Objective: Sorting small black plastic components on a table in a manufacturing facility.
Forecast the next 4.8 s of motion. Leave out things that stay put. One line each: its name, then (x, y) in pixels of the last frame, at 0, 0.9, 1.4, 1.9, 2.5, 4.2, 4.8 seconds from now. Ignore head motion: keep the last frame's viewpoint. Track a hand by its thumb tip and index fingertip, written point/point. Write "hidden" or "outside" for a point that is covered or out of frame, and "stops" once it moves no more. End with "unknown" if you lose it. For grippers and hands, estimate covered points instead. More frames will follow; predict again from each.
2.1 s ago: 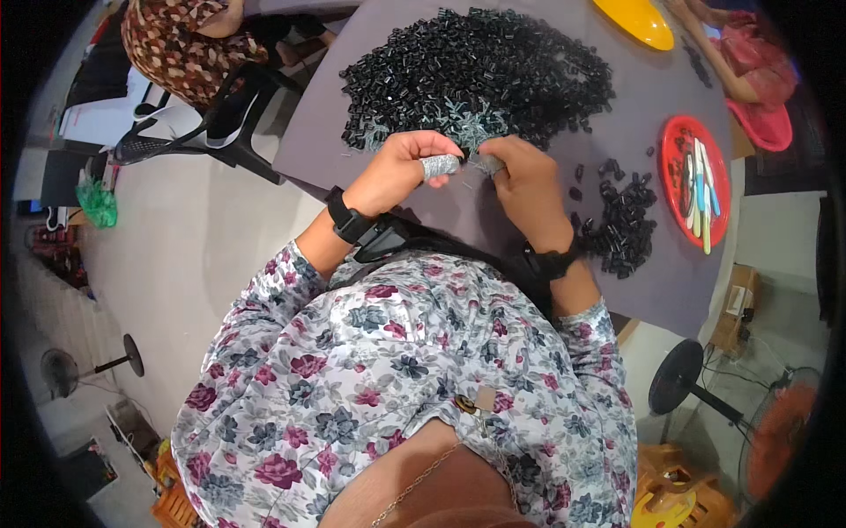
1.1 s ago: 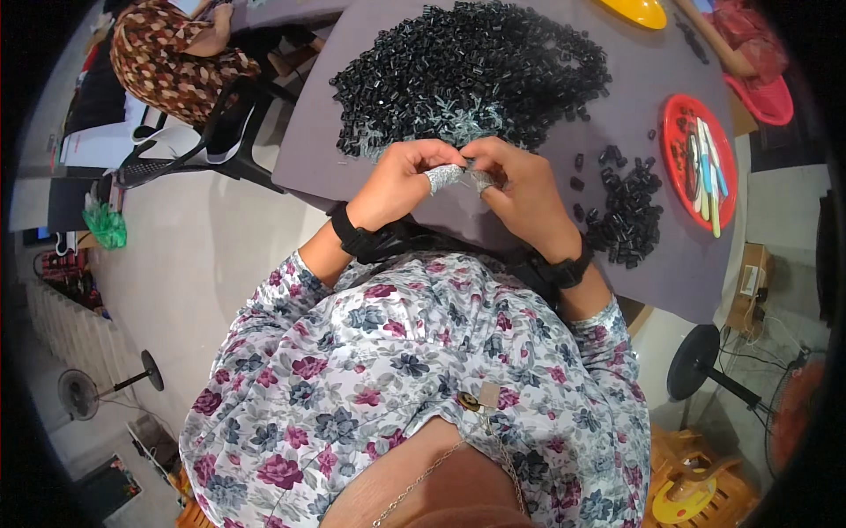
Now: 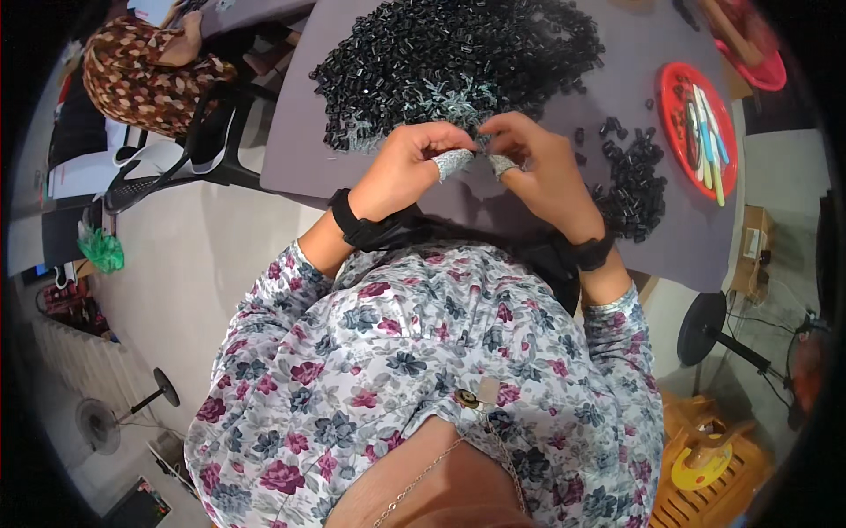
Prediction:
small black plastic component: (476, 150) (491, 162) (480, 153) (483, 147) (455, 157) (470, 164) (465, 163)
left hand: (455, 160)/(471, 150) (477, 172)/(493, 158) (464, 166)/(477, 152) (457, 163)/(475, 153) (443, 159)/(453, 152) (451, 172)/(465, 160) (451, 170)/(464, 158)
right hand: (504, 163)/(488, 128) (518, 176)/(499, 134) (506, 169)/(482, 128) (497, 167)/(478, 128) (522, 167)/(513, 144) (512, 173)/(486, 151) (506, 176)/(488, 153)

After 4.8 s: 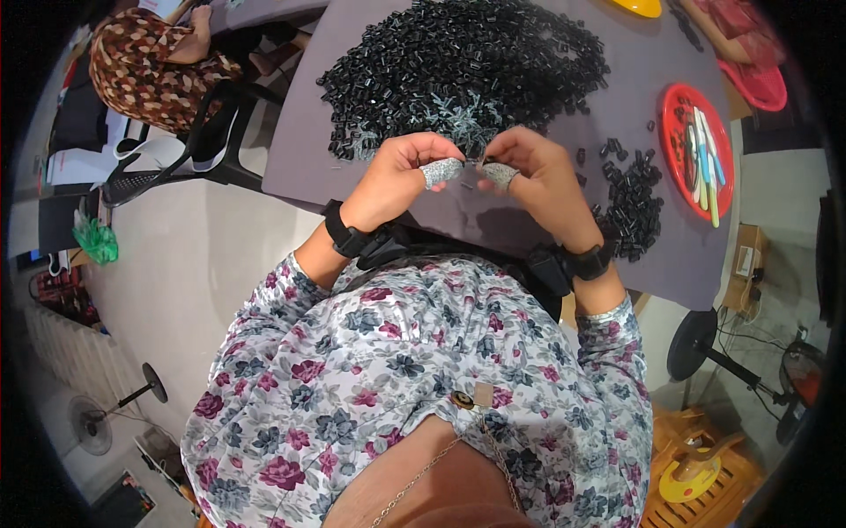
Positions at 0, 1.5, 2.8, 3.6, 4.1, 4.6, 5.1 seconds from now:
small black plastic component: (486, 160) (472, 175) (470, 175) hidden hidden hidden hidden
left hand: (450, 168)/(463, 158) (452, 173)/(467, 162) (452, 174)/(469, 157) (458, 185)/(478, 153) (431, 214)/(483, 177) (446, 187)/(468, 153) (433, 152)/(466, 135)
right hand: (502, 176)/(485, 154) (491, 188)/(476, 172) (490, 186)/(473, 173) (474, 199)/(465, 176) (462, 235)/(455, 202) (485, 208)/(497, 195) (551, 172)/(550, 159)

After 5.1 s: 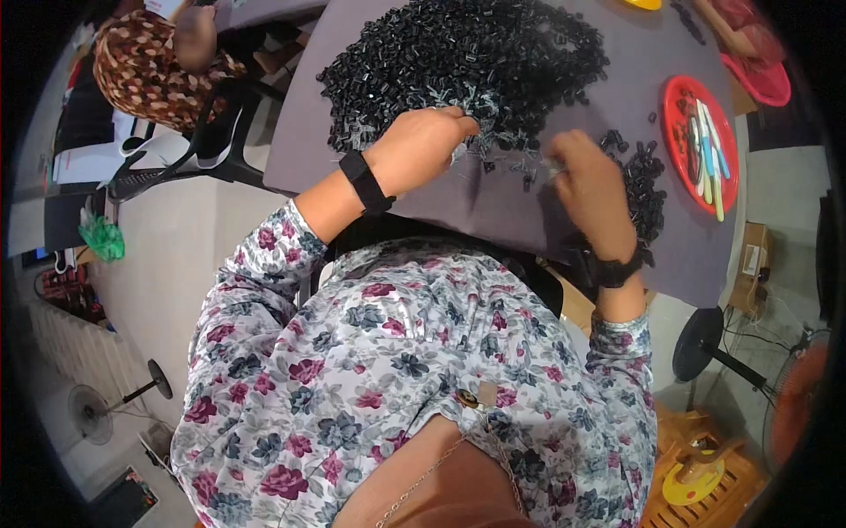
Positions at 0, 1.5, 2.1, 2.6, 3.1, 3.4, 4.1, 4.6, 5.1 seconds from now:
small black plastic component: hidden (457, 138) (454, 151) (450, 154) (454, 156) (446, 161) (431, 151) (441, 153) (454, 161)
left hand: (439, 146)/(472, 129) (439, 147)/(459, 133) (437, 157)/(454, 145) (432, 165)/(450, 150) (428, 168)/(453, 153) (430, 169)/(447, 158) (414, 158)/(429, 146) (426, 157)/(442, 148) (434, 170)/(454, 157)
right hand: (558, 166)/(557, 153) (501, 151)/(489, 134) (519, 167)/(513, 161) (525, 160)/(515, 150) (507, 155)/(499, 145) (494, 160)/(474, 141) (501, 151)/(493, 144) (485, 182)/(483, 173) (477, 170)/(471, 154)

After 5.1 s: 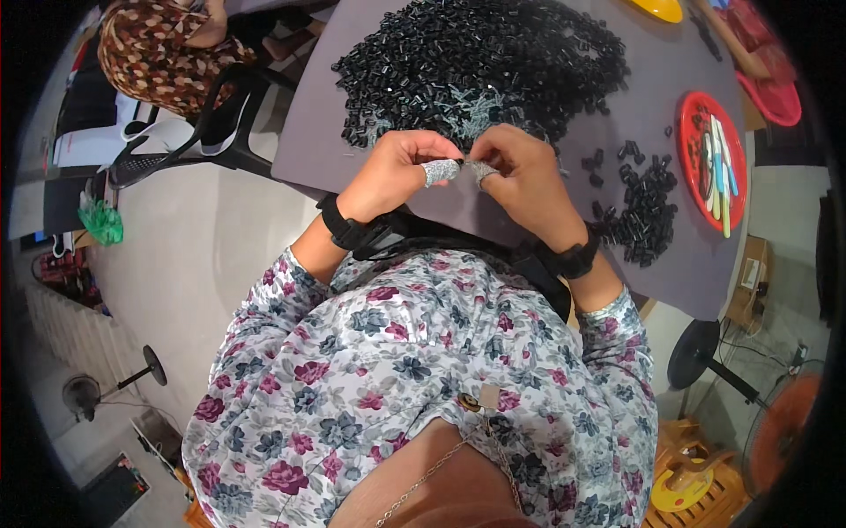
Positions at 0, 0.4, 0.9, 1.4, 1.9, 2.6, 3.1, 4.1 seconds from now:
small black plastic component: hidden hidden hidden hidden (477, 147) (479, 162) stops
right hand: (484, 174)/(478, 157) (481, 177)/(480, 162) (501, 137)/(494, 116) (514, 126)/(505, 108) (497, 160)/(477, 142) (503, 173)/(479, 156) (500, 165)/(484, 147) (494, 170)/(479, 157)

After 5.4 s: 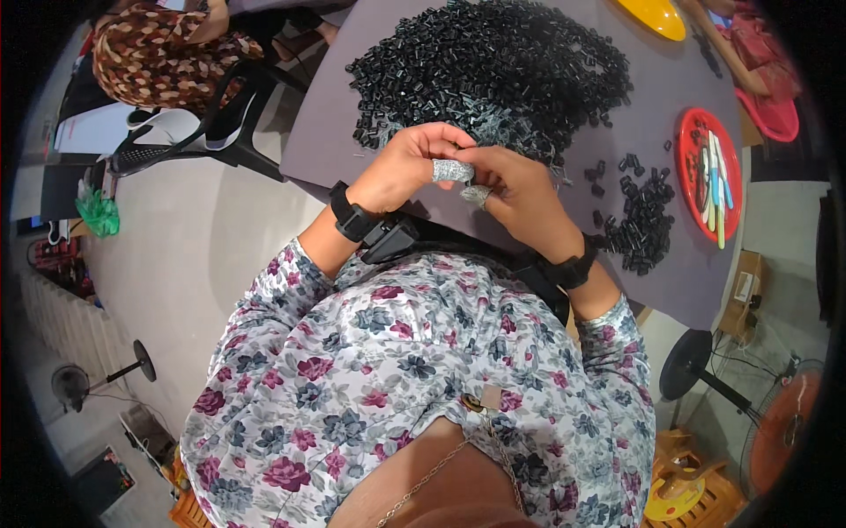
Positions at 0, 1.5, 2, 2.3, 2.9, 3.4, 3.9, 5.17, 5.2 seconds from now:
left hand: (457, 166)/(472, 147) (439, 130)/(470, 107) (436, 136)/(460, 123) (436, 159)/(459, 148) (430, 158)/(454, 142) (436, 132)/(462, 115) (415, 142)/(440, 123) (410, 111)/(431, 99) (409, 111)/(430, 100)
right hand: (485, 195)/(461, 158) (608, 182)/(620, 166) (522, 169)/(516, 144) (522, 172)/(510, 149) (519, 175)/(508, 162) (528, 171)/(521, 153) (535, 172)/(521, 153) (524, 161)/(511, 144) (525, 161)/(512, 143)

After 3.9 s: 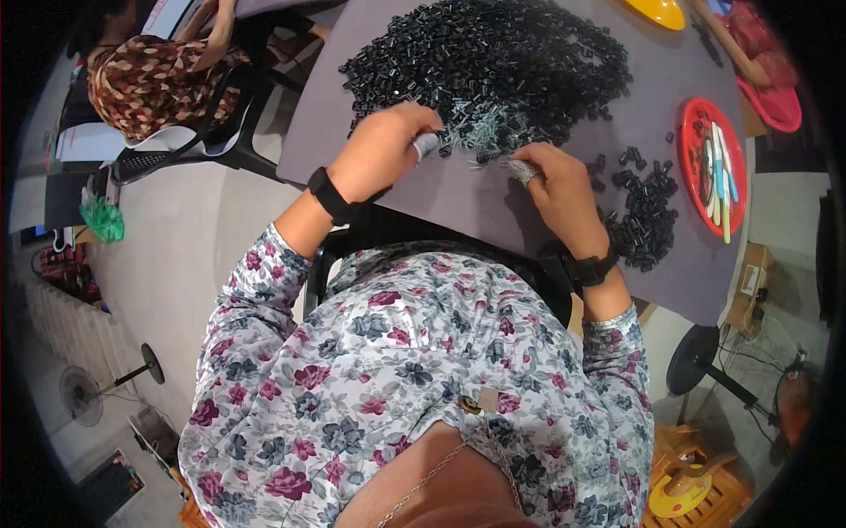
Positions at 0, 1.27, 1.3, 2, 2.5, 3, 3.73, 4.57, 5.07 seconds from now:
small black plastic component: hidden hidden hidden hidden hidden hidden (463, 146) (469, 156) (474, 167)
left hand: (412, 148)/(437, 127) (407, 116)/(428, 103) (406, 116)/(426, 104) (401, 118)/(423, 104) (402, 117)/(423, 105) (402, 111)/(419, 100) (447, 150)/(466, 136) (432, 155)/(466, 138) (403, 148)/(431, 124)
right hand: (536, 175)/(521, 156) (524, 164)/(510, 146) (525, 164)/(511, 145) (517, 169)/(507, 149) (497, 172)/(492, 164) (513, 169)/(499, 152) (511, 162)/(498, 143) (516, 175)/(510, 158) (519, 178)/(513, 162)

